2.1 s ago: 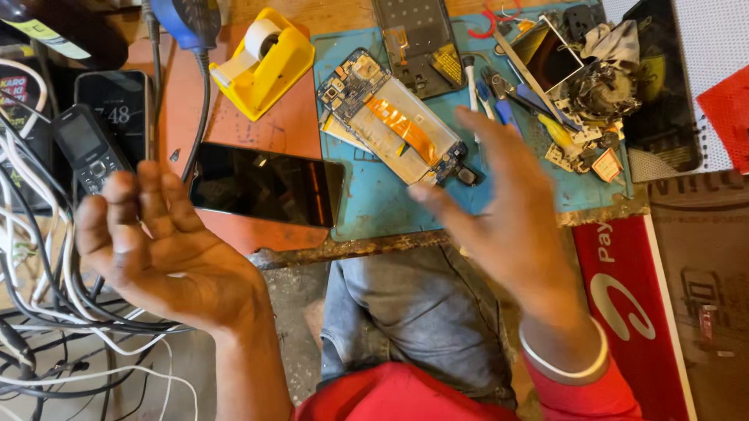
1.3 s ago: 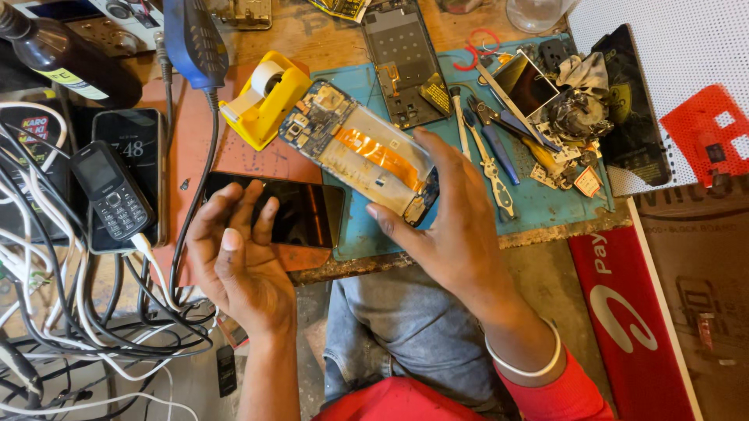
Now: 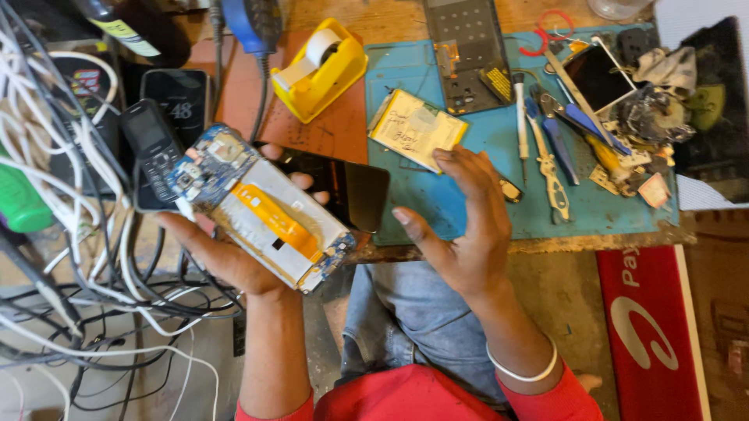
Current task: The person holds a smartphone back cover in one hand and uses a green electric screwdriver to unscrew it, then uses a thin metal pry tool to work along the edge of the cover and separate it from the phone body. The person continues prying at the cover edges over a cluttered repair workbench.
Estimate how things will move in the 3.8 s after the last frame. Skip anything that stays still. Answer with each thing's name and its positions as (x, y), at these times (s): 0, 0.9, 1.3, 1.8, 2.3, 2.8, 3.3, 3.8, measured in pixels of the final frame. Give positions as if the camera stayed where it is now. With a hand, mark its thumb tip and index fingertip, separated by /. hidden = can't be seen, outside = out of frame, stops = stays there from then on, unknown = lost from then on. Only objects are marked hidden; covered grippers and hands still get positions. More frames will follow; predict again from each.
disassembled smartphone frame: (262, 208) (273, 204) (299, 205) (313, 204) (346, 190) (349, 189) (347, 198) (374, 169)
left hand: (154, 226)/(234, 152) (192, 207)/(270, 147) (212, 211)/(278, 128) (197, 191)/(293, 124) (272, 151)/(286, 154) (267, 149)/(292, 143) (259, 145)/(321, 110) (277, 149)/(330, 117)
right hand: (398, 212)/(443, 160) (315, 318)/(324, 263) (368, 274)/(350, 255) (351, 280)/(349, 261) (378, 253)/(363, 248) (380, 247)/(367, 244) (383, 256)/(384, 252) (434, 212)/(435, 184)

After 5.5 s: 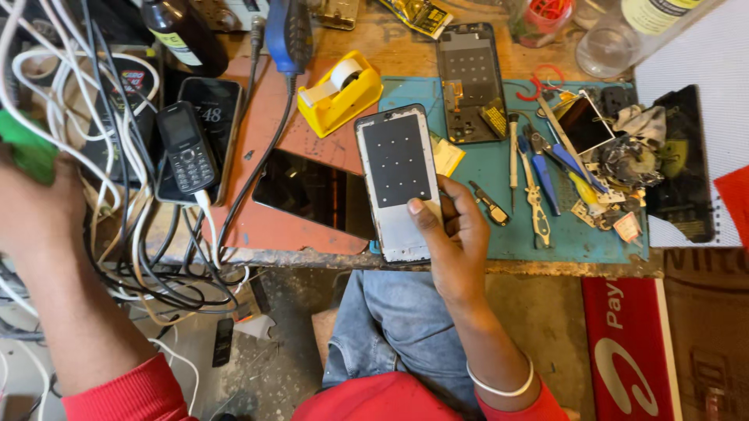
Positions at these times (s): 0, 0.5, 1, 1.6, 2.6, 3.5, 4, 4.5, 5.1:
disassembled smartphone frame: (399, 184) (400, 186) (389, 182) (384, 172) (378, 183) (394, 170) (379, 179) (337, 146) (290, 143)
green electric rotary tool with metal rod: (27, 146) (42, 195) (65, 271) (348, 257) (430, 268) (437, 243) (445, 239) (444, 246) (415, 296)
left hand: (70, 157)/(22, 148) (77, 177)/(43, 179) (71, 289)/(90, 257) (373, 306)/(359, 256) (445, 320)/(420, 248) (418, 181)/(345, 122) (378, 168)/(362, 129) (299, 142)/(324, 107) (237, 148)/(316, 126)
right hand: (415, 205)/(425, 181) (417, 206)/(424, 180) (416, 198)/(416, 172) (391, 188)/(420, 158) (483, 272)/(461, 224) (477, 226)/(458, 191) (482, 225)/(454, 194) (476, 234)/(448, 205) (419, 307)/(425, 277)

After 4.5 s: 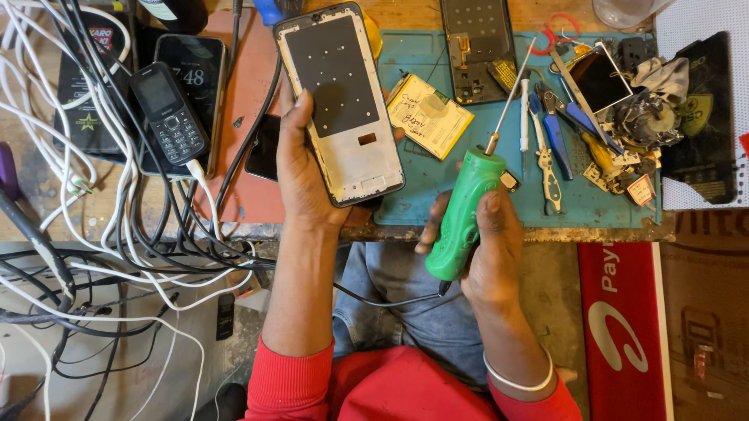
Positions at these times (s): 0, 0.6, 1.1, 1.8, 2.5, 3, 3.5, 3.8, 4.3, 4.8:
disassembled smartphone frame: (339, 105) (287, 103) (286, 110) (274, 114) (280, 114) (280, 104) stops
green electric rotary tool with metal rod: (465, 213) (432, 270) (442, 273) (439, 276) (432, 271) stops
left hand: (298, 100)/(323, 59) (227, 109)/(315, 82) (256, 118)/(310, 78) (250, 133)/(318, 98) (227, 136)/(320, 103) (230, 134)/(320, 100) (237, 134)/(316, 99) (235, 135)/(328, 101) (232, 135)/(323, 99) (232, 136)/(321, 99)
right hand: (496, 199)/(461, 170) (430, 278)/(434, 247) (441, 279)/(442, 249) (440, 283)/(437, 250) (430, 278)/(431, 250) (431, 278)/(433, 248) (435, 281)/(438, 249) (434, 286)/(435, 255) (432, 281)/(434, 253) (431, 279)/(434, 250)

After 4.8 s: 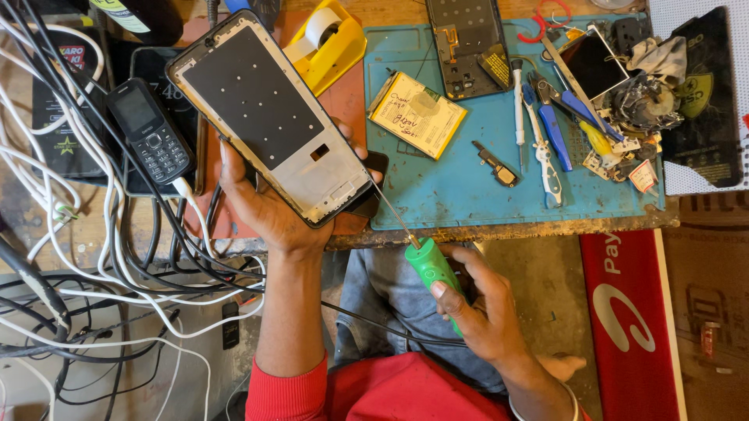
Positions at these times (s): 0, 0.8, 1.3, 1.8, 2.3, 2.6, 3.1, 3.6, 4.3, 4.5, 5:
disassembled smartphone frame: (270, 119) (269, 118) (277, 120) (291, 113) (292, 118) (293, 120) (293, 121) (296, 121) (276, 120) stops
left hand: (217, 154)/(308, 108) (217, 155)/(307, 109) (224, 151)/(318, 116) (235, 129)/(332, 110) (235, 132)/(336, 116) (235, 133)/(335, 117) (236, 134)/(336, 119) (241, 134)/(337, 123) (222, 143)/(314, 113) (222, 142)/(314, 113) (220, 142)/(311, 104)

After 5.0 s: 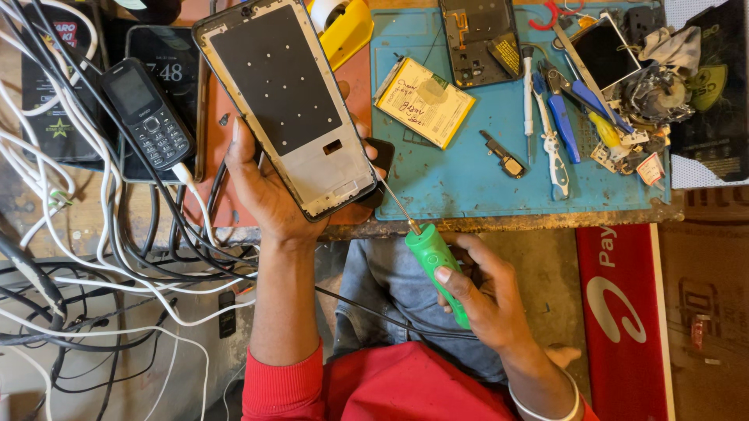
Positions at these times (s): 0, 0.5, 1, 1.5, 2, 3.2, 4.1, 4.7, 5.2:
left hand: (228, 127)/(322, 89) (228, 127)/(325, 90) (226, 125)/(324, 87) (218, 131)/(319, 93) (220, 132)/(320, 93) (218, 141)/(322, 94) (223, 144)/(323, 96) (216, 140)/(328, 100) (220, 145)/(325, 105)
right hand: (442, 270)/(439, 243) (443, 270)/(441, 244) (446, 268)/(442, 243) (480, 295)/(428, 228) (465, 305)/(440, 225) (442, 278)/(436, 242) (443, 277)/(437, 242) (439, 277)/(434, 241) (436, 276)/(434, 242)

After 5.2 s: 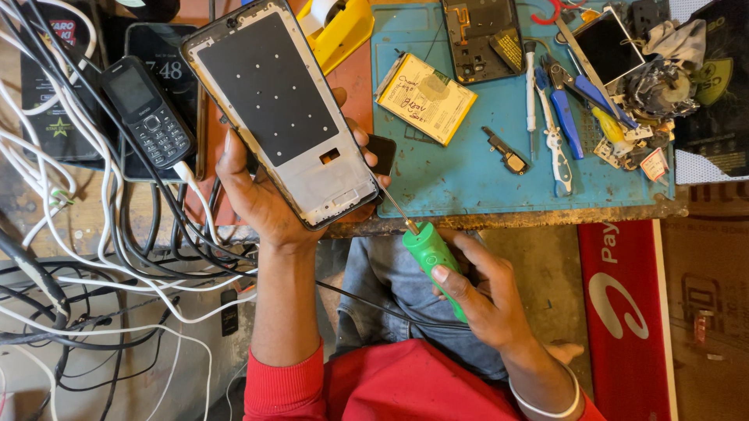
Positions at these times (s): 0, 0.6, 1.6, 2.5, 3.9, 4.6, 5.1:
disassembled smartphone frame: (280, 112) (286, 123) (278, 130) (283, 125) (249, 127) stops
green electric rotary tool with metal rod: (433, 262) (435, 260) (487, 234) (434, 248) (445, 266) (445, 277) (443, 280)
left hand: (221, 141)/(327, 100) (216, 143)/(335, 115) (212, 151)/(332, 116) (223, 156)/(330, 108) (192, 168)/(302, 104) (198, 187)/(275, 102) (200, 186)/(307, 112)
right hand: (439, 272)/(437, 238) (441, 269)/(435, 235) (487, 228)/(476, 196) (438, 255)/(430, 221) (447, 275)/(442, 243) (445, 281)/(435, 252) (444, 284)/(432, 256)

